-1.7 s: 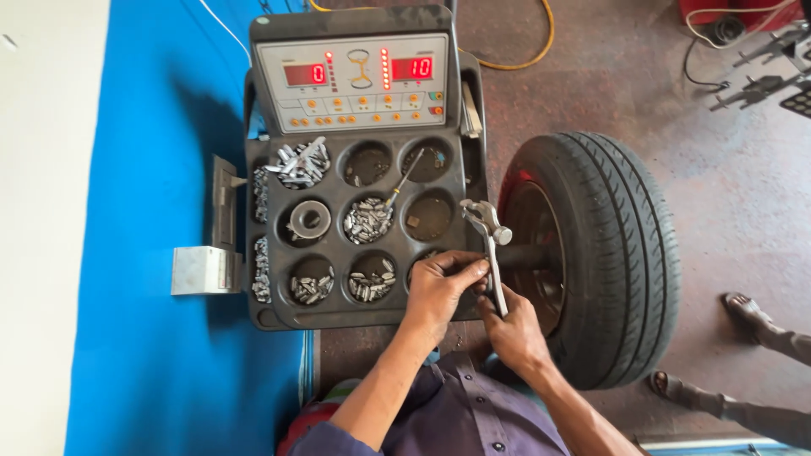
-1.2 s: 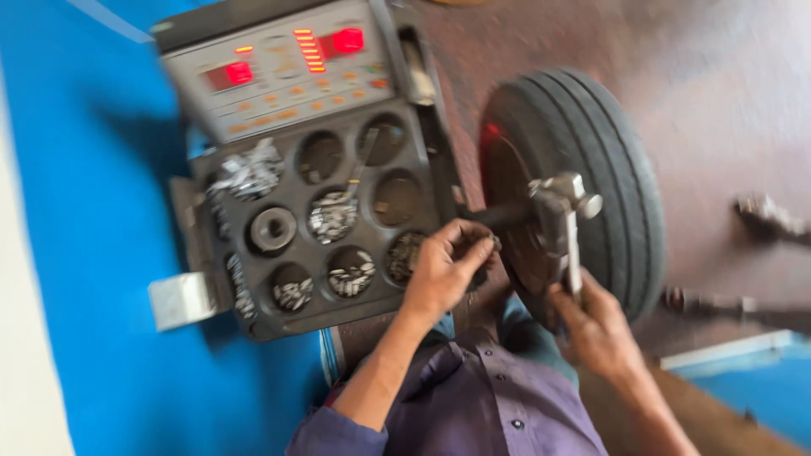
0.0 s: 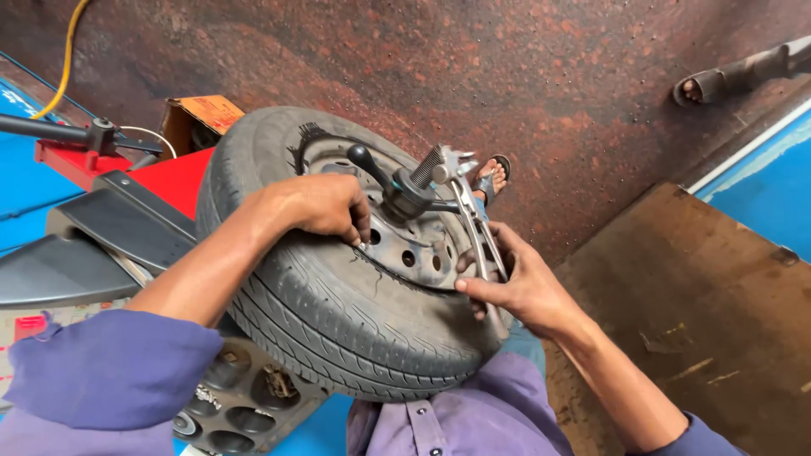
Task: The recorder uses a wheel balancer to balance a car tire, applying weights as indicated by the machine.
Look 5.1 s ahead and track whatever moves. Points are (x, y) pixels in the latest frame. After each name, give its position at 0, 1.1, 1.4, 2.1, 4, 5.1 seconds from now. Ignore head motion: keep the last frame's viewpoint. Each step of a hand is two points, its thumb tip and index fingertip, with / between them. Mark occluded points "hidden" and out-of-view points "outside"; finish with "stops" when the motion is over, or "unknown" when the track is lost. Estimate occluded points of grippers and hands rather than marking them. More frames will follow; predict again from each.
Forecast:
metal wheel weight pliers: (469, 218) (407, 242) (402, 246) (280, 272) hidden outside
left hand: (354, 244)/(366, 237) (333, 207)/(339, 183) (295, 211)/(285, 190) (192, 420)/(159, 393) unknown
right hand: (459, 282)/(467, 243) (437, 276)/(426, 231) (431, 280)/(430, 224) outside/(218, 397) outside outside

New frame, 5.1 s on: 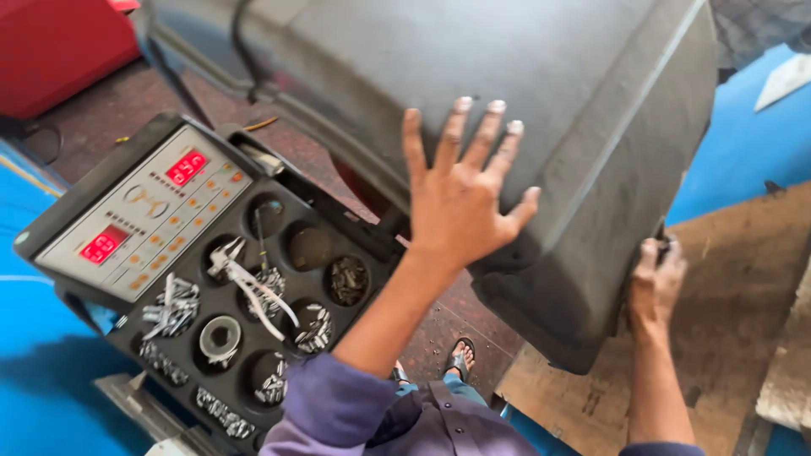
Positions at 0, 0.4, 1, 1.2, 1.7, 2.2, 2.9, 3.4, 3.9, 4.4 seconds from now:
dark gray plastic wheel hood: (494, 120) (500, 122) (456, 75) stops
left hand: (531, 186)/(513, 124) (533, 194)/(515, 129) (560, 172)/(550, 90) (583, 161)/(579, 76) (596, 157)/(591, 72) (611, 148)/(589, 61) (610, 150)/(578, 65) (611, 151)/(581, 70) (608, 154)/(576, 75) (600, 155)/(566, 76)
right hand: (649, 241)/(658, 228) (582, 156)/(608, 120) (596, 161)/(614, 122) (597, 166)/(616, 126) (609, 173)/(629, 130) (612, 177)/(635, 129) (613, 177)/(638, 131) (613, 179)/(630, 133) (623, 182)/(630, 136) (656, 119)/(691, 61)

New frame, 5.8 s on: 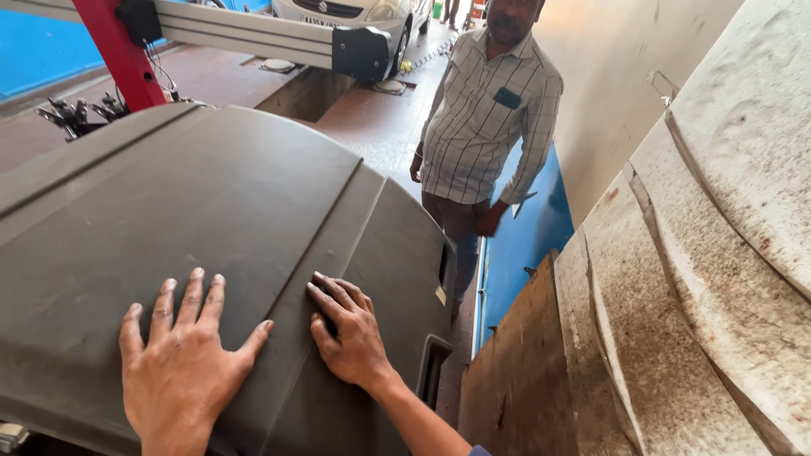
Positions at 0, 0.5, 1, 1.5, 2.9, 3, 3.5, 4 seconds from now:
dark gray plastic wheel hood: (209, 266) (209, 266) (209, 266) (209, 266) (209, 266) (209, 266) (209, 266) (239, 320)
left hand: (266, 325)/(215, 279) (267, 326)/(215, 281) (268, 325)/(216, 282) (255, 326)/(202, 279) (253, 331)/(199, 293) (253, 331)/(200, 292) (258, 348)/(217, 306) (284, 365)/(237, 324)
right hand: (316, 319)/(311, 285) (315, 318)/(311, 285) (317, 318)/(312, 286) (363, 236)/(323, 221) (313, 322)/(300, 311) (313, 322)/(299, 311) (312, 327)/(301, 311) (355, 373)/(347, 334)

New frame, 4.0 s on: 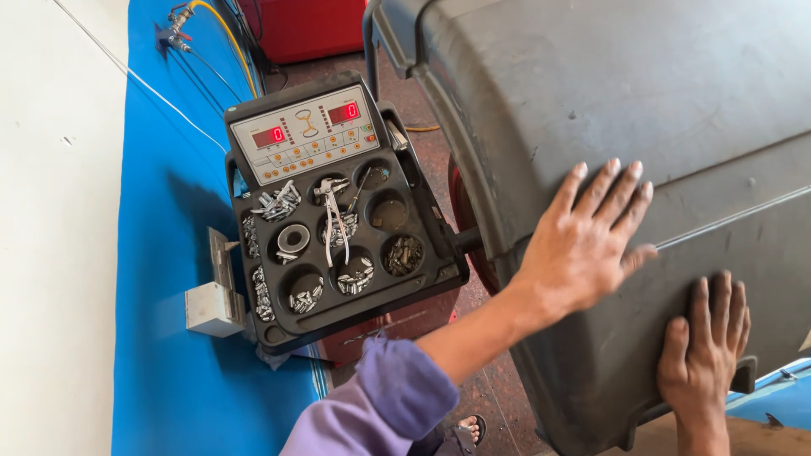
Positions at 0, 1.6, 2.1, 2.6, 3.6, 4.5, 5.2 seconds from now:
car tire on steel rim: (469, 222) (469, 222) (564, 114) (547, 145) (563, 127) (575, 118) (556, 128)
black quick-release wing nut: hidden hidden hidden (555, 198) (555, 198) (555, 198) (538, 224)
left hand: (649, 255)/(644, 187) (477, 185)/(472, 176) (584, 189)/(549, 163) (608, 210)/(575, 193) (589, 166)/(561, 148) (577, 142)/(549, 122) (573, 138)/(547, 124)

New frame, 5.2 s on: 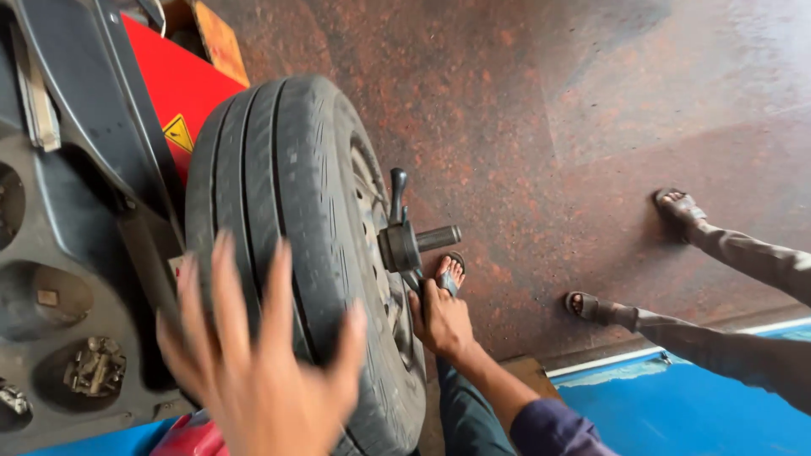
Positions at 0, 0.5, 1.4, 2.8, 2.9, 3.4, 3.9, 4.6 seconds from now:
car tire on steel rim: (307, 263) (295, 234) (277, 214) (283, 293) (286, 299) (294, 312) (207, 404) (240, 317)
black quick-release wing nut: (399, 246) (400, 258) (409, 247) (407, 247) (407, 246) (504, 224) (104, 175) (9, 310)
left hand: (351, 300)/(284, 247) (343, 312)/(260, 255) (319, 270)/(237, 212) (308, 272)/(228, 213) (308, 274)/(228, 215) (307, 282)/(224, 225) (251, 362)/(157, 306) (196, 330)/(175, 295)
right hand: (414, 289)/(430, 284) (407, 215)/(397, 198) (410, 222)/(401, 205) (428, 297)/(435, 260) (414, 303)/(434, 263) (499, 271)/(506, 274) (166, 235)/(87, 182) (58, 325)/outside

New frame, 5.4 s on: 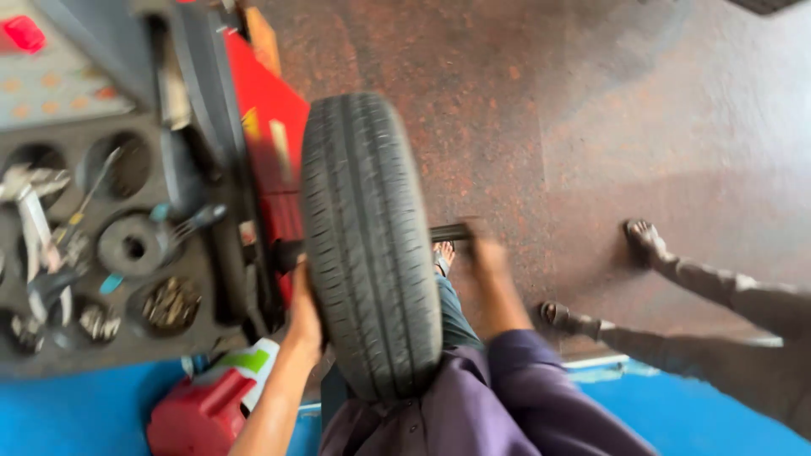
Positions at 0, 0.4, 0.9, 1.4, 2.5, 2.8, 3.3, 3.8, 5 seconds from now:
car tire on steel rim: (370, 247) (340, 263) (352, 244) (356, 254) (458, 192) (442, 169) (461, 145) (532, 98) (575, 49)
metal centering cone: hidden (327, 228) (131, 317) (131, 317) hidden hidden hidden hidden hidden
left hand: (301, 260)/(335, 253) (274, 257)/(316, 260) (292, 250)/(280, 235) (286, 261)/(322, 251) (450, 220)/(425, 168) (402, 248)/(391, 208) (486, 149)/(501, 104) (422, 129)/(423, 79) (519, 134)/(482, 106)
right hand: (465, 243)/(462, 224) (283, 278)/(297, 224) (86, 362)/(62, 314) (418, 248)/(383, 262) (501, 189)/(529, 175) (461, 189)/(498, 172) (381, 221)/(420, 226) (614, 91)/(633, 102) (591, 70)/(632, 42)

